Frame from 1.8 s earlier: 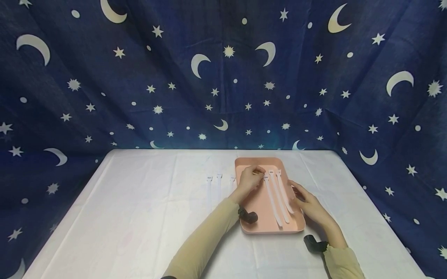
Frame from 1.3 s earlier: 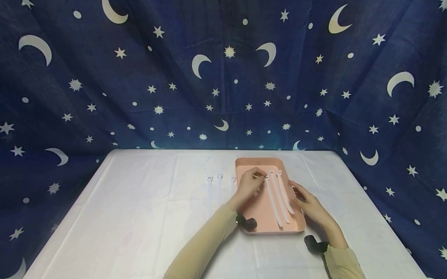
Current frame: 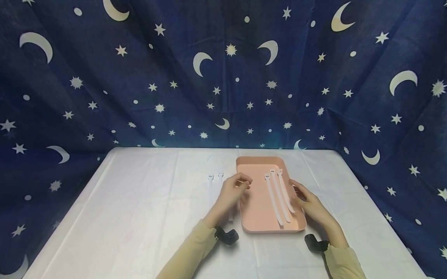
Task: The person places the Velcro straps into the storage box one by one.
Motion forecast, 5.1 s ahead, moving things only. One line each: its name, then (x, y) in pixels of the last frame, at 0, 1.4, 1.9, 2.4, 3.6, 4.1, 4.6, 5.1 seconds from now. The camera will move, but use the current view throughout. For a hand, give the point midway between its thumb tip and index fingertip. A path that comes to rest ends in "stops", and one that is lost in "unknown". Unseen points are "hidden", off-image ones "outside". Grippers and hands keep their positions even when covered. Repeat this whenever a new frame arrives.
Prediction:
wooden toothpick: (242, 183) (210, 174) (205, 172) (203, 174) (208, 176) (207, 176) stops
left hand: (251, 183) (218, 171) (212, 169) (209, 171) stops

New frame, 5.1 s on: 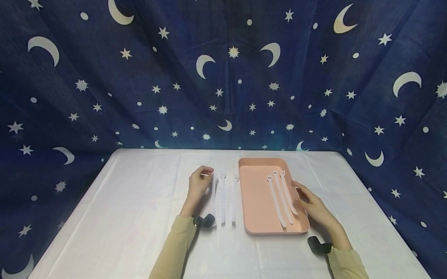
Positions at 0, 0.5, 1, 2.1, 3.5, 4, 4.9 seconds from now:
white Velcro strap: (215, 200) (214, 198) (214, 197) (214, 194) (215, 194) (218, 195) (225, 198)
wooden toothpick: (207, 175) (208, 173) (208, 172) (209, 168) (212, 166) (216, 167) (220, 165)
left hand: (213, 174) (213, 172) (213, 171) (213, 168) (217, 166) (221, 166) (226, 165)

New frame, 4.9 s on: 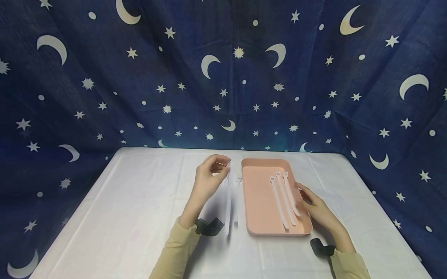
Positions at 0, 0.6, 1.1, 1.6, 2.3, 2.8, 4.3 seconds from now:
white Velcro strap: (229, 198) (243, 202) (254, 195) (265, 196) (266, 199) stops
wooden toothpick: (223, 165) (232, 167) (247, 160) (256, 162) (255, 168) (252, 171) (258, 171)
left hand: (230, 165) (240, 168) (255, 161) (265, 161) (262, 168) (260, 172) (261, 172)

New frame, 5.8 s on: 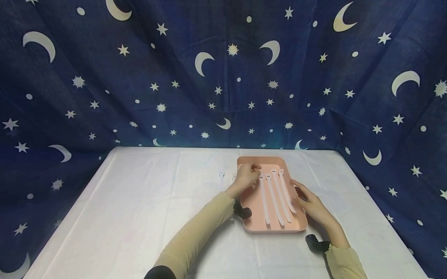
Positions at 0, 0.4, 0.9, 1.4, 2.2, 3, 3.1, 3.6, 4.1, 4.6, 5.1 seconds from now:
wooden toothpick: (258, 175) (258, 174) (256, 172) (252, 174) (241, 176) (232, 181) (231, 181) (224, 180) (216, 177) (211, 174) (211, 172)
left hand: (261, 171) (262, 171) (262, 171) (260, 171) (248, 174) (238, 174) (237, 174) (228, 172) (218, 169) stops

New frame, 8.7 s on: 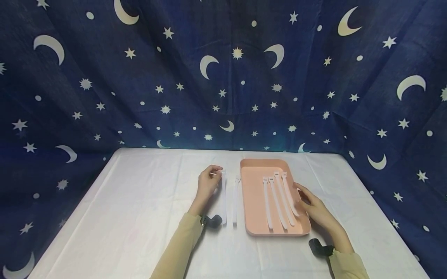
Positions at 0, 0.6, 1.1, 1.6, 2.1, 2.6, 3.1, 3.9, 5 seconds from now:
white Velcro strap: (224, 198) (225, 198) (225, 197) (225, 197) (226, 198) (226, 199) (227, 199) (233, 201) (254, 200)
wooden toothpick: (217, 174) (216, 173) (217, 172) (218, 171) (219, 171) (219, 169) (219, 168) (224, 169) (244, 167)
left hand: (222, 172) (222, 171) (224, 170) (225, 169) (227, 170) (226, 168) (227, 166) (233, 167) (253, 166)

